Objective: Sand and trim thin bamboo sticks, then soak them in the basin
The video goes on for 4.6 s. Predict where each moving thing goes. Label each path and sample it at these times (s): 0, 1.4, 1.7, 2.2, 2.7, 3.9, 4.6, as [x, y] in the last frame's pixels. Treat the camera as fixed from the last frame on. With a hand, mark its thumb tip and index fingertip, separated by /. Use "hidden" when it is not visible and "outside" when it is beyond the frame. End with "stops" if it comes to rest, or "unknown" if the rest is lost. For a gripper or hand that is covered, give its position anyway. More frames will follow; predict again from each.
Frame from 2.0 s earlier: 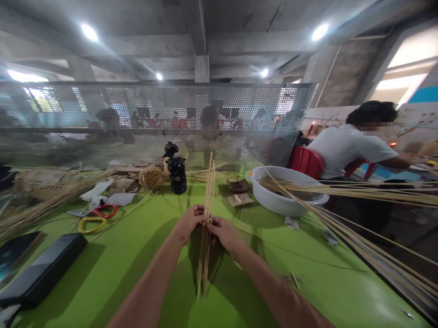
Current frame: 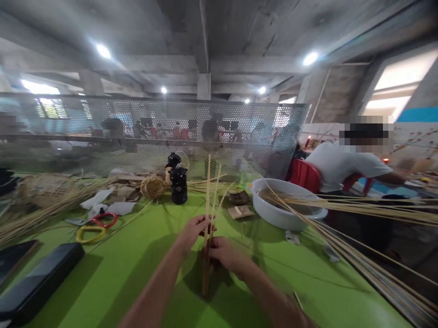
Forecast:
left hand: [212, 219]/[215, 218] [211, 222]/[212, 216] [211, 222]/[212, 214] [214, 226]/[213, 220] [212, 225]/[213, 216] [213, 220]/[213, 224] [216, 222]/[211, 226]
right hand: [204, 256]/[204, 257] [207, 245]/[206, 248] [206, 244]/[205, 246] [204, 244]/[205, 246] [207, 239]/[208, 244] [211, 234]/[212, 238] [216, 237]/[214, 228]

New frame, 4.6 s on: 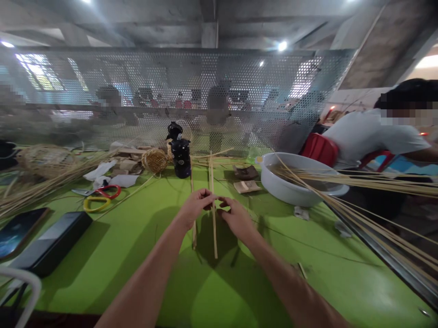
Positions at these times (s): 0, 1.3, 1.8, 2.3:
bunch of thin bamboo sticks: [213, 202] hidden [212, 184] hidden
red and yellow scissors: [98, 197] [98, 197] [92, 197] [214, 182]
right hand: [219, 210]/[217, 201] [94, 217]/[87, 210] [96, 204]/[100, 190] [199, 194]/[201, 174]

